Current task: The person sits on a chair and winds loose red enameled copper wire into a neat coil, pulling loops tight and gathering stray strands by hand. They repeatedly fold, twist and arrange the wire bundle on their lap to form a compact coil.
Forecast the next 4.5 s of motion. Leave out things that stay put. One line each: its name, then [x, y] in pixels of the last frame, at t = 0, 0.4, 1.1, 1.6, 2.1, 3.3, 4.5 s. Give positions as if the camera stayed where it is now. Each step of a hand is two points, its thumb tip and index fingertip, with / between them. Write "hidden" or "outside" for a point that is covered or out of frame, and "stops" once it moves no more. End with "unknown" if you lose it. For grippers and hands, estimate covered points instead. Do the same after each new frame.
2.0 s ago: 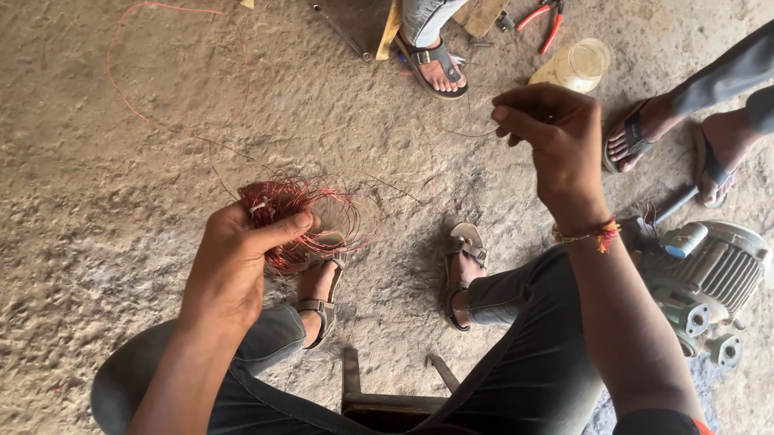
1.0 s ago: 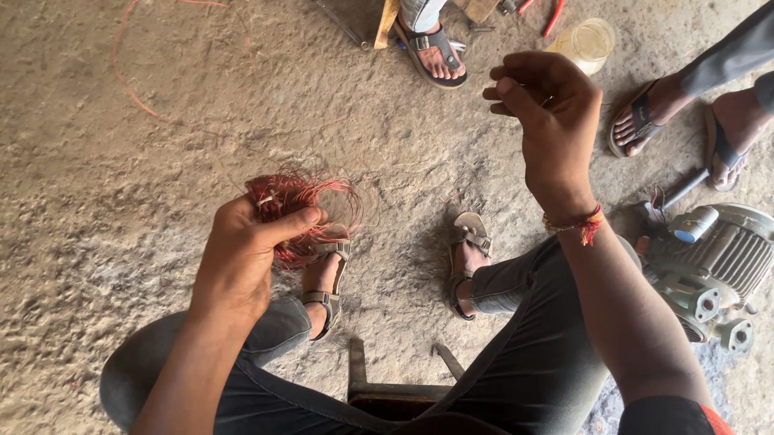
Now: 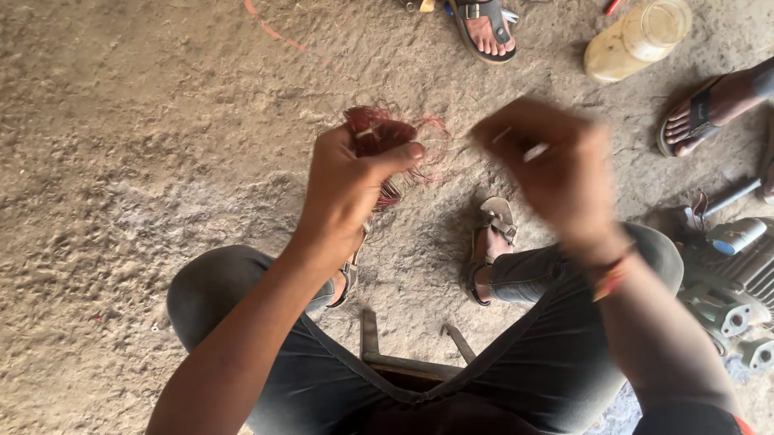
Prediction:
red copper wire coil: [381, 143] [365, 131] [371, 137] [386, 137] [380, 135] [379, 137] [421, 124]
left hand: [420, 156]/[411, 146] [403, 143]/[393, 134] [406, 144]/[398, 137] [426, 151]/[417, 143] [422, 147]/[416, 141] [417, 147]/[414, 137] [453, 148]/[450, 137]
right hand: [479, 134]/[479, 130] [513, 124]/[507, 101] [501, 96]/[488, 89] [477, 110]/[475, 76] [628, 32]/[607, 31] [674, 29]/[651, 29] unknown

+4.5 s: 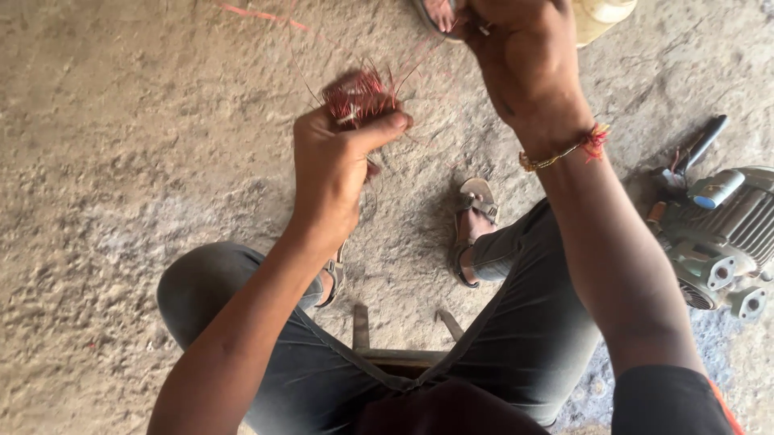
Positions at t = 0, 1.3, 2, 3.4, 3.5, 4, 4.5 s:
red copper wire coil: [360, 104] [374, 3] outside outside outside outside outside
left hand: [396, 124]/[392, 113] [414, 19]/[395, 41] outside/[457, 9] outside outside outside outside

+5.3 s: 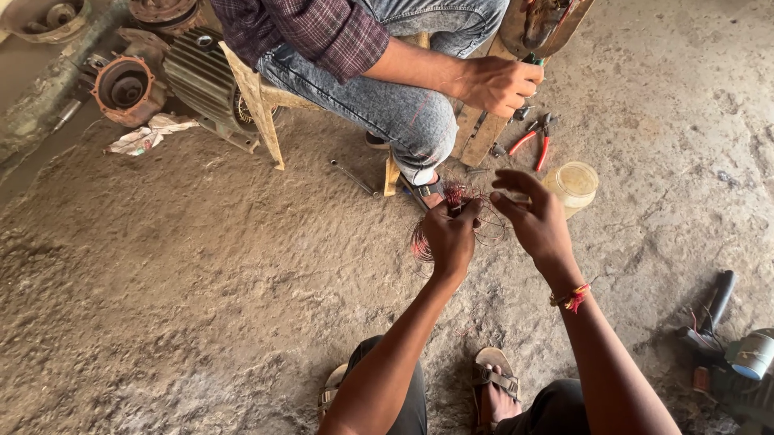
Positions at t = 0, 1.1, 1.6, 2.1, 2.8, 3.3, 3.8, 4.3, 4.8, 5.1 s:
red copper wire coil: [455, 203] [484, 224] [506, 230] [484, 207] [399, 265] [302, 395] [266, 367] [233, 342] [220, 339] [204, 348]
left hand: [478, 199]/[477, 215] [484, 203]/[492, 209] [503, 198]/[509, 209] [473, 181]/[483, 184] [396, 258]/[397, 270] [293, 421]/[304, 418] [232, 382]/[239, 394] [182, 348]/[181, 367] [157, 346]/[162, 362] [139, 351]/[137, 378]
right hand: [492, 196]/[496, 171] [498, 195]/[497, 175] [504, 199]/[505, 185] [520, 194]/[523, 176] [519, 198]/[517, 176] [504, 174]/[507, 155] [482, 172]/[479, 151] [486, 180]/[485, 174] [471, 179]/[463, 166] [463, 175]/[457, 166]

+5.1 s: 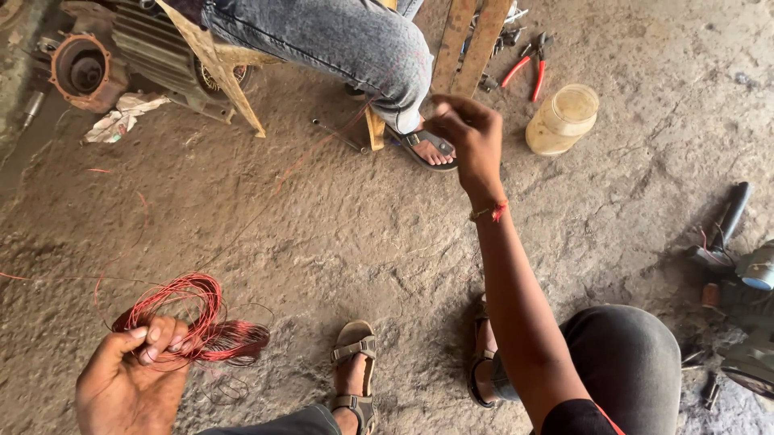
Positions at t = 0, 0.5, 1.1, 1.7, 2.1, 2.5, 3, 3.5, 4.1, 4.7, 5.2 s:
red copper wire coil: [191, 319] [185, 324] [163, 339] [139, 364] [125, 398] [216, 348] [297, 300] [272, 306] [279, 309] [313, 248] [334, 190]
left hand: [133, 329]/[136, 354] [136, 326]/[139, 342] [99, 351]/[106, 364] [78, 376]/[75, 386] [78, 382]/[75, 395] [203, 340]/[209, 332] [299, 288]/[310, 288] [272, 285]/[281, 279] [274, 281]/[280, 279] [327, 237]/[332, 234] [365, 197]/[370, 190]
right hand: [440, 107]/[434, 99] [498, 89]/[493, 80] [469, 115]/[462, 105] [451, 116]/[438, 121] [445, 113]/[441, 138] [464, 122]/[458, 116] [480, 193]/[458, 205] [443, 211]/[428, 222] [441, 220]/[430, 229] unknown

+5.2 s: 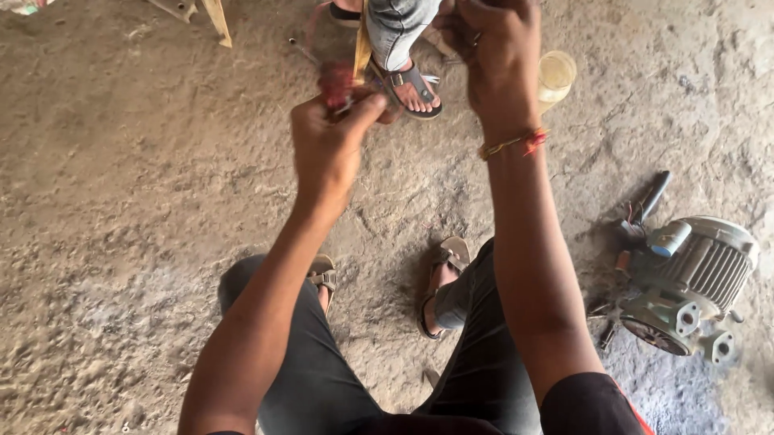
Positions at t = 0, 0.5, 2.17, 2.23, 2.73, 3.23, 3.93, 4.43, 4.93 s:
red copper wire coil: [339, 89] [364, 54] [542, 14] [540, 17] [531, 51] [484, 25] [376, 136] [328, 200] [372, 170]
left hand: [375, 99]/[379, 94] [408, 63]/[410, 69] outside/[531, 18] outside/[546, 24] [551, 38]/[557, 47] [508, 5]/[509, 22] [397, 101]/[405, 109] [344, 194]/[351, 191] [396, 170]/[399, 170]
right hand: outside/[457, 1] [466, 17]/[461, 15] [594, 7]/outside [600, 3]/outside outside unknown

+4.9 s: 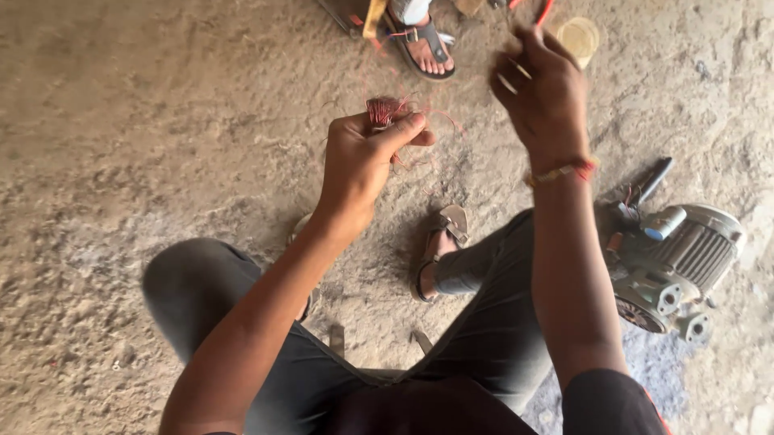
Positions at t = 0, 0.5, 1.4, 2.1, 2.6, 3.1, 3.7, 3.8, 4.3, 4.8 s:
red copper wire coil: [387, 118] [361, 112] [358, 129] [355, 98] [355, 110] [358, 114] [341, 111] [335, 99] [349, 118] [391, 162]
left hand: [413, 119]/[416, 121] [388, 109]/[392, 109] [378, 89]/[385, 94] [360, 68]/[368, 66] [364, 71]/[374, 76] [371, 76]/[375, 78] [357, 75]/[367, 85] [359, 79]/[368, 92] [378, 130]/[352, 151] [402, 171]/[399, 163]
right hand: [532, 25]/[517, 23] [524, 38]/[521, 23] [451, 33]/[428, 28] [534, 54]/[522, 46] [515, 54]/[513, 54] [499, 43]/[493, 45] [519, 51]/[515, 42] [492, 52]/[488, 48] [514, 68]/[527, 44] [404, 181]/[395, 135]

